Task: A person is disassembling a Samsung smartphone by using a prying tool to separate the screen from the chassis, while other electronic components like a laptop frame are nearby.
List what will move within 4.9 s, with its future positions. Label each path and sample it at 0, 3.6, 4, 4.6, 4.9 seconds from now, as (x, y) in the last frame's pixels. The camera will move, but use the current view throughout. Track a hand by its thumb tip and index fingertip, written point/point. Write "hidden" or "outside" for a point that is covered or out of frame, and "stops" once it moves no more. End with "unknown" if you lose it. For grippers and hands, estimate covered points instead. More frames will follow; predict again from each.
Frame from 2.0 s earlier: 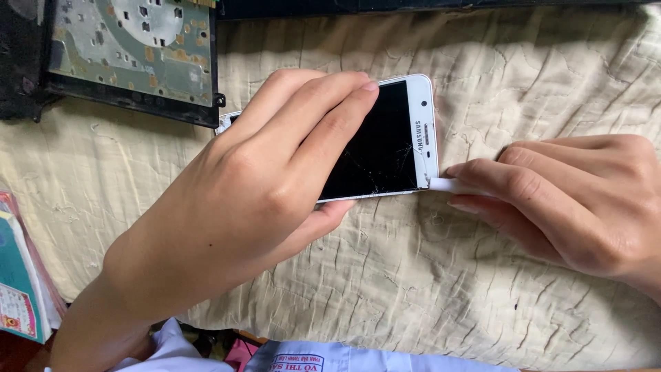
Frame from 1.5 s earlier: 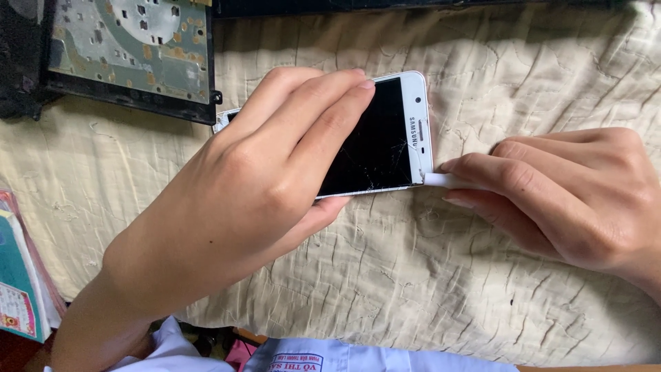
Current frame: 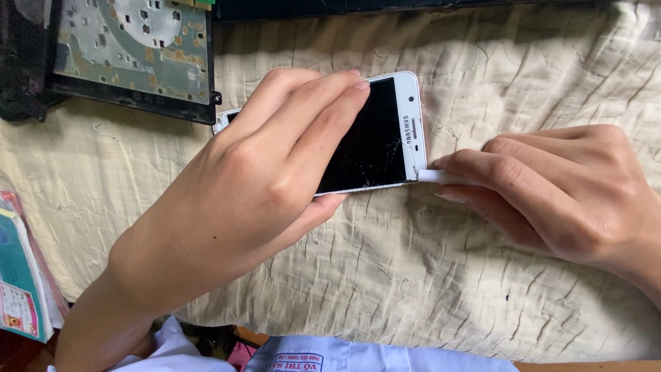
white pen-shaped prying tool with metal tip: (460, 179) hidden hidden (461, 172) (454, 167)
left hand: (338, 189)/(361, 95) (341, 215)/(364, 99) (337, 207)/(366, 97) (345, 214)/(362, 95) (342, 215)/(360, 98)

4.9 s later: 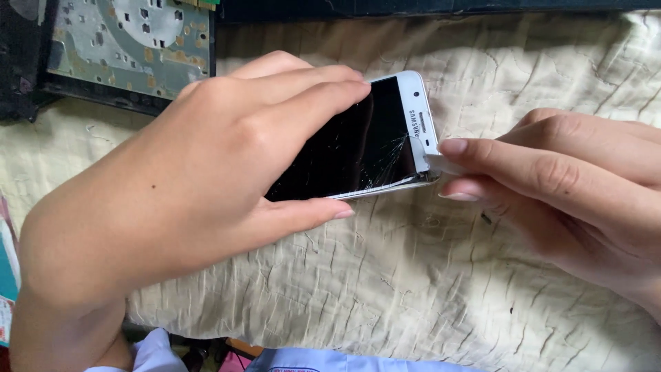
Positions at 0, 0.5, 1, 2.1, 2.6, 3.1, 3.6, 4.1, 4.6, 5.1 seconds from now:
white Samsung smartphone with cracked screen: (328, 147) (327, 147) (327, 151) (327, 156) (330, 157) (333, 157) (329, 192) (338, 205) (349, 206) (353, 206)
white pen-shaped prying tool with metal tip: (461, 168) (453, 165) (454, 168) (468, 195) (472, 198) (486, 216) (495, 191) (448, 202) (441, 198) (444, 191)
left hand: (344, 217)/(365, 97) (343, 219)/(372, 90) (331, 204)/(363, 97) (400, 195)/(373, 98) (389, 193)/(371, 96) (389, 191)/(374, 96) (387, 177)/(328, 87) (384, 217)/(332, 99) (394, 204)/(323, 111) (400, 201)/(325, 111)
right hand: (446, 193)/(449, 139) (445, 177)/(443, 144) (438, 181)/(443, 144) (454, 216)/(444, 173) (456, 217)/(449, 169) (490, 231)/(480, 199) (496, 211)/(504, 167) (451, 215)/(458, 183) (436, 207)/(456, 191) (439, 203)/(456, 184)

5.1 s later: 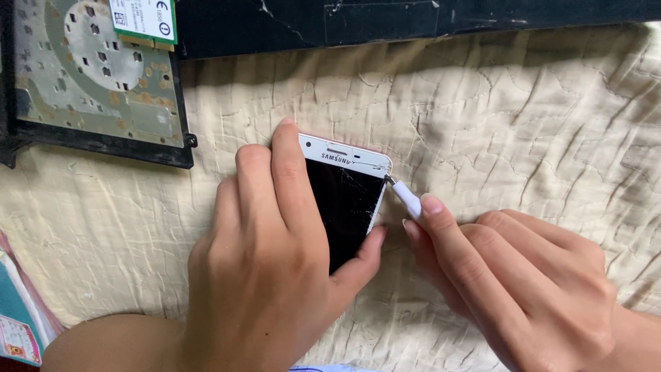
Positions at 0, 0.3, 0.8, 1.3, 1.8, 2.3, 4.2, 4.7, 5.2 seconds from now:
white Samsung smartphone with cracked screen: (324, 224) (326, 226) (330, 224) (331, 226) (328, 226) (333, 221) (256, 234) (255, 238) (264, 248)
white pen-shaped prying tool with metal tip: (417, 209) (415, 206) (428, 196) (417, 202) (415, 204) (426, 197) hidden hidden (453, 294)
left hand: (378, 213)/(284, 128) (381, 214)/(282, 126) (380, 214)/(287, 127) (384, 209)/(284, 128) (382, 212)/(285, 127) (376, 204)/(288, 125) (289, 196)/(297, 96) (307, 213)/(310, 107) (333, 230)/(339, 130)
right hand: (413, 220)/(428, 202) (409, 218)/(430, 203) (438, 206)/(440, 184) (411, 213)/(431, 198) (410, 215)/(430, 206) (425, 210)/(443, 204) unknown

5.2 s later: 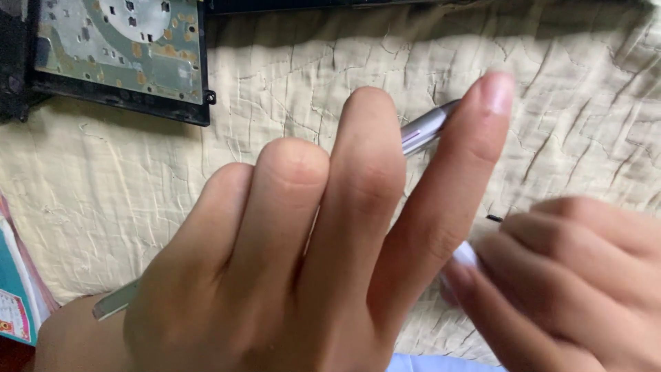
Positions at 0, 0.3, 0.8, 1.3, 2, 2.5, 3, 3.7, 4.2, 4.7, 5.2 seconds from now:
white Samsung smartphone with cracked screen: (284, 212) (287, 204) (279, 196) (324, 153) (308, 139) (308, 139) (310, 132) (310, 144) (303, 140) (316, 116) (316, 116)
white pen-shaped prying tool with metal tip: (465, 255) (455, 205) (463, 221) (501, 192) (478, 185) (462, 178) (450, 167) (447, 176) (459, 167) (434, 150) (439, 155)
left hand: (350, 198)/(371, 90) (357, 209)/(379, 106) (348, 216)/(370, 113) (357, 159)/(390, 23) (326, 211)/(262, 163) (268, 253)/(192, 140) (276, 222)/(203, 151) (275, 223)/(191, 145) (280, 229)/(181, 142) unknown
right hand: (456, 274)/(456, 260) (447, 243)/(446, 214) (465, 251)/(469, 235) (476, 191)/(479, 167) (463, 184)/(462, 163) (461, 185)/(455, 159) (454, 168)/(447, 155) (455, 184)/(449, 155) (466, 181)/(465, 146) (446, 163)/(444, 141) (443, 168)/(441, 146)

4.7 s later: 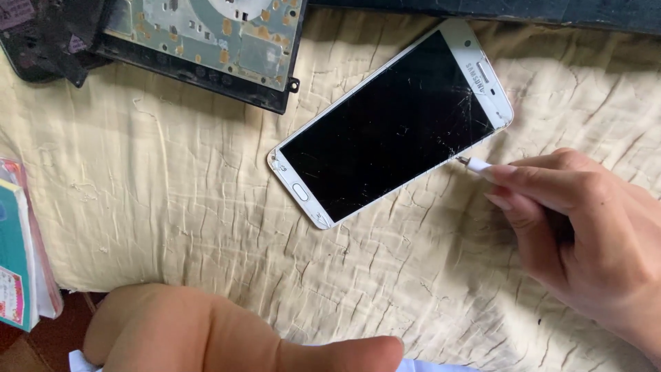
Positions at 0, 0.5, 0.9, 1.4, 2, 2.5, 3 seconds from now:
white Samsung smartphone with cracked screen: (389, 128) (389, 128) (389, 128) (400, 140) (403, 147) stops
white pen-shaped prying tool with metal tip: (496, 176) (505, 181) (507, 185) (530, 191) (539, 165) (541, 185) (553, 167)
right hand: (506, 189)/(509, 168) (506, 194)/(509, 173) (504, 193)/(512, 183) (517, 199)/(528, 179) (538, 183)/(547, 159) (534, 199)/(537, 162) (548, 181)/(514, 149)

